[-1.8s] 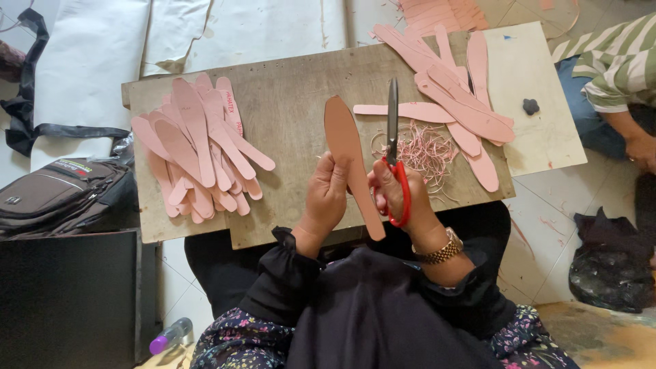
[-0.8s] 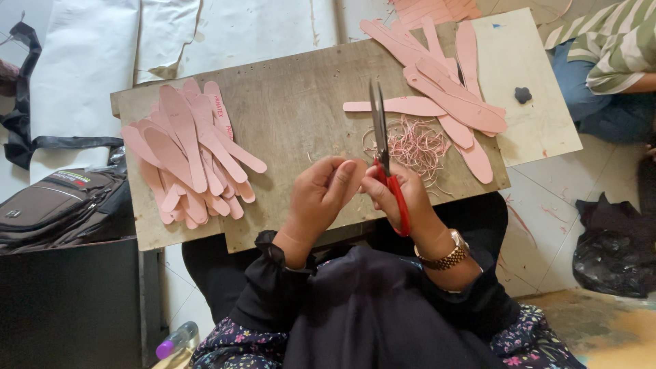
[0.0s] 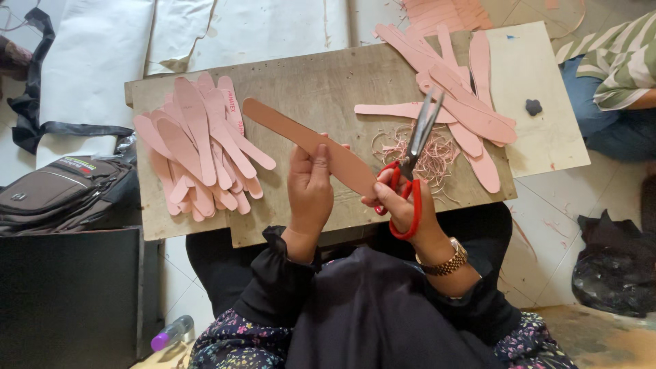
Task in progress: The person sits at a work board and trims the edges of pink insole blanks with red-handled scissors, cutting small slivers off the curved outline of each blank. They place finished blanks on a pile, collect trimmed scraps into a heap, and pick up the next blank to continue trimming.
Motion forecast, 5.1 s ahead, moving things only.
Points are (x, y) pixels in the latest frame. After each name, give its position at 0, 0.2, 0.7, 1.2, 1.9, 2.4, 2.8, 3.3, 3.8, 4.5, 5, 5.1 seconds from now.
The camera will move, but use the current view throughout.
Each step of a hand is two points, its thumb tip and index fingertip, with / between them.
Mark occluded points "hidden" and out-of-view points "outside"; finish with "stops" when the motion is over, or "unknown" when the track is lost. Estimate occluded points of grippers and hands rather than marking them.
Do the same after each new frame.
red-handled scissors: (410, 164) (400, 169) (390, 175) (389, 172) (458, 150) (435, 164) (451, 153) (458, 157) (456, 156) (458, 155) (392, 153) (389, 151)
pink insole blank: (313, 144) (317, 148) (338, 152) (333, 165) (294, 137) (205, 141) stops
pink insole blank: (406, 111) (406, 111) (406, 111) (406, 111) (406, 111) (406, 111) (406, 111) (406, 111) (403, 116) (368, 124) (323, 99) (323, 99)
heap of thin pink trimmings: (426, 157) (426, 157) (426, 157) (426, 157) (426, 157) (426, 157) (426, 157) (429, 141) (422, 143) stops
left hand: (322, 150)/(326, 138) (325, 151)/(329, 144) (340, 157)/(346, 149) (319, 152)/(315, 141) (281, 190)/(279, 186) (229, 181)/(196, 165) (314, 189)/(288, 160) (403, 152)/(389, 110) (398, 109)/(407, 85) (361, 142)/(363, 121) (329, 136)/(323, 114) (331, 140)/(325, 118)
right hand: (381, 184)/(381, 182) (375, 188)/(378, 189) (366, 196)/(368, 196) (374, 198)/(377, 197) (427, 162)/(430, 165) (412, 166)/(415, 170) (427, 153)/(424, 162) (431, 148)/(423, 160) (428, 147)/(421, 158) (429, 145)/(423, 154) (363, 175)/(367, 177) (360, 175)/(366, 171)

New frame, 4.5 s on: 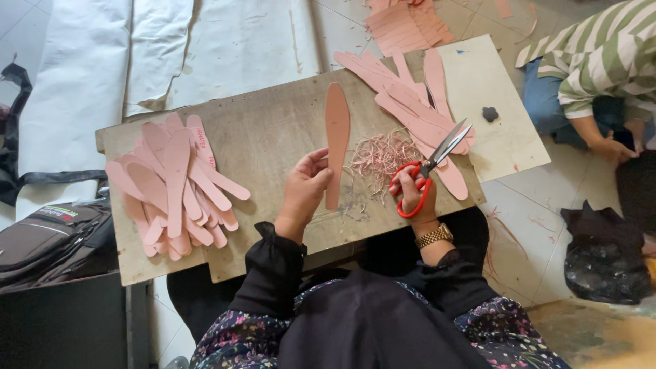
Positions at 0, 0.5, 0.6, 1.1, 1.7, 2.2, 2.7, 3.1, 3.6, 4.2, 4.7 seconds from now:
red-handled scissors: (427, 167) (360, 173) (357, 171) (366, 200) (341, 220) (335, 216) (329, 217) stops
pink insole blank: (336, 147) (285, 130) (285, 130) (275, 168) (298, 170) (290, 173) (280, 178) (273, 179) (273, 180) (276, 178) (281, 180)
left hand: (334, 164)/(334, 143) (298, 163)/(290, 142) (300, 167)/(292, 146) (271, 162)/(279, 157) (298, 166)/(302, 163) (289, 169)/(293, 166) (278, 172)/(285, 170) (270, 172)/(279, 174) (270, 174)/(277, 172) (271, 172)/(280, 175) (274, 175)/(283, 176)
right hand: (398, 160)/(395, 169) (336, 197)/(340, 199) (332, 197)/(338, 193) (345, 227)/(348, 223) (325, 251)/(328, 239) (322, 245)/(329, 240) (315, 257)/(319, 238) (311, 258)/(311, 238) (313, 250)/(323, 244) (312, 244)/(320, 247) (316, 238)/(324, 243)

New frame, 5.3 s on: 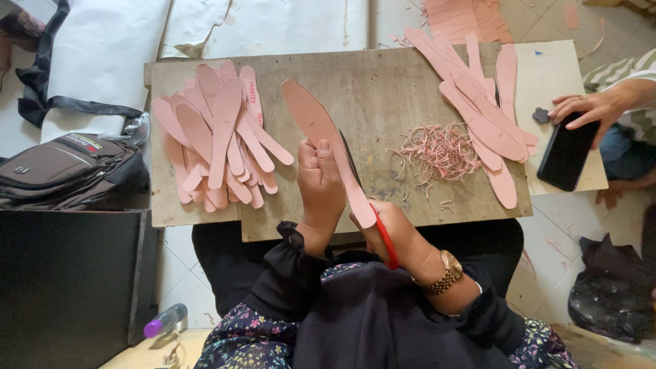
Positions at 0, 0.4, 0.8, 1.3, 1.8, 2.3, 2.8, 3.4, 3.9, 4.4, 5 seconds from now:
red-handled scissors: (364, 195) (366, 197) (373, 193) (371, 192) (384, 189) (382, 186) (382, 183) (388, 182) (390, 183) (387, 183) (372, 196)
pink insole blank: (334, 151) (336, 153) (349, 161) (348, 161) (367, 170) (367, 169) (366, 167) (374, 176) (377, 185) (376, 186) (358, 198)
left hand: (324, 144)/(330, 147) (326, 146)/(333, 149) (339, 156)/(348, 159) (338, 155)/(346, 159) (357, 162)/(364, 160) (356, 161)/(364, 159) (356, 160)/(365, 159) (365, 166)/(375, 165) (368, 172)/(377, 173) (368, 176)/(376, 178) (345, 161)/(354, 161)
right hand: (351, 215)/(355, 224) (350, 214)/(354, 225) (359, 215)/(356, 218) (360, 212)/(359, 221) (369, 204)/(365, 206) (369, 206)/(365, 207) (372, 205)/(370, 205) (376, 201)/(375, 207) (377, 198)/(373, 198) (375, 198)/(372, 205) (365, 213)/(360, 216)

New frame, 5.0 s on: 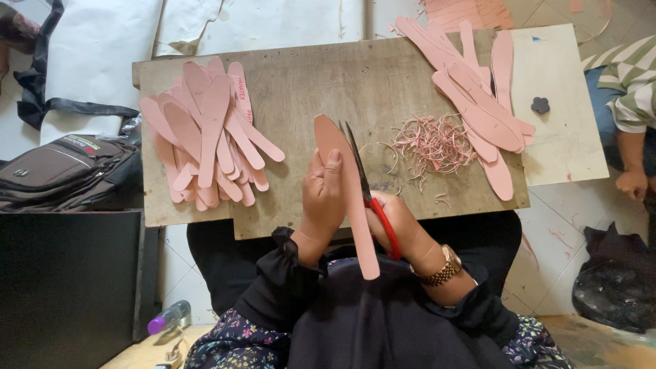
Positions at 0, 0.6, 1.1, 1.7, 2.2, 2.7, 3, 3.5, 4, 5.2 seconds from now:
red-handled scissors: (366, 191) (373, 189) (378, 188) (376, 187) (378, 185) (378, 184) (376, 184) (388, 177) (387, 188) (394, 181)
pink insole blank: (351, 194) (358, 200) (362, 209) (358, 208) (356, 214) (357, 214) (354, 215) (351, 221) (338, 232) (338, 223)
left hand: (336, 156)/(346, 156) (345, 162)/(357, 160) (355, 169)/(365, 168) (351, 169)/(362, 167) (357, 176)/(369, 177) (356, 176)/(368, 177) (354, 176)/(366, 178) (358, 185)/(371, 189) (356, 198)/(371, 196) (349, 186)/(360, 187)
right hand: (359, 209)/(355, 211) (363, 206)/(360, 210) (371, 207)/(360, 203) (365, 201)/(365, 214) (371, 204)/(365, 207) (369, 201)/(366, 212) (368, 199)/(366, 212) (376, 198)/(375, 208) (380, 215)/(380, 213) (386, 200)/(390, 206)

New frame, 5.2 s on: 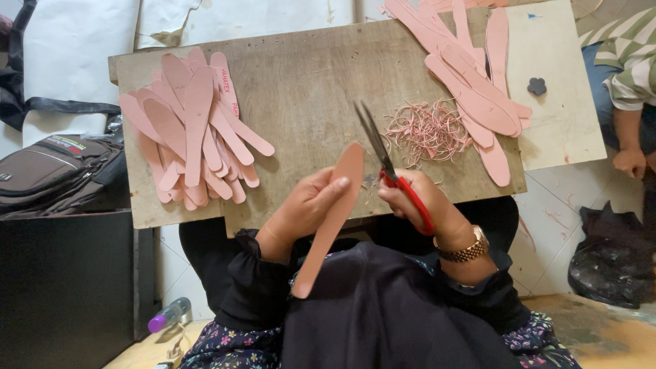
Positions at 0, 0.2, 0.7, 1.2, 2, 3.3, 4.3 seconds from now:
red-handled scissors: (388, 171) (392, 160) (409, 159) (434, 146) (389, 167) (490, 155) (503, 145)
pink insole blank: (333, 217) (327, 161) (331, 138) (344, 202) (282, 162) (188, 136) (188, 136)
left hand: (342, 178)/(354, 179) (312, 133)/(324, 139) (312, 131)/(264, 106) (349, 166)/(355, 169) (264, 134)/(261, 126) (288, 144)/(239, 112) (423, 168)/(400, 101)
right hand: (381, 191)/(385, 197) (376, 183)/(372, 189) (382, 181)/(386, 172) (399, 172)/(394, 167) (371, 191)/(372, 189) (464, 157)/(455, 164) (487, 146)/(507, 149)

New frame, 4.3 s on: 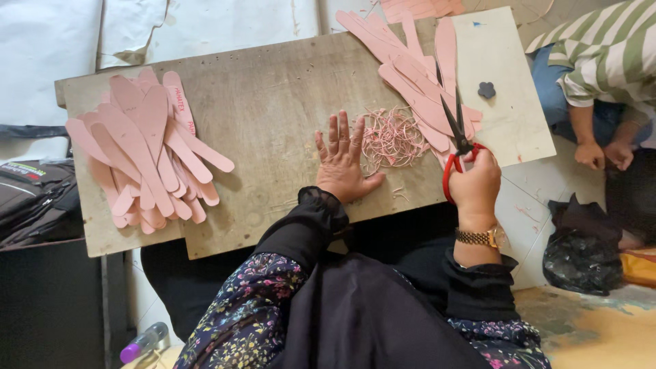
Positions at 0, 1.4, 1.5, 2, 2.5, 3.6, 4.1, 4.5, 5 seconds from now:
red-handled scissors: (462, 147) (549, 163) (503, 159) (398, 181) (362, 198) (353, 203) (351, 202) (350, 198) (351, 190)
pink insole blank: (425, 99) (438, 130) (403, 126) (325, 147) (332, 160) (322, 162) (320, 162) (321, 165) (331, 175)
left hand: (389, 174)/(360, 110) (384, 164)/(362, 132) (379, 157)/(368, 144) (315, 138)/(327, 138) (323, 154)/(331, 144) (318, 155)/(323, 152) (314, 151)/(318, 151) (313, 151)/(320, 150) (324, 160)/(333, 158)
right hand: (448, 149)/(467, 151) (488, 171)/(509, 166) (450, 167)/(470, 164) (372, 205)/(376, 196) (349, 220)/(345, 205) (338, 222)/(332, 214) (339, 213)/(340, 225) (340, 213)/(338, 226) (340, 211)/(334, 212)

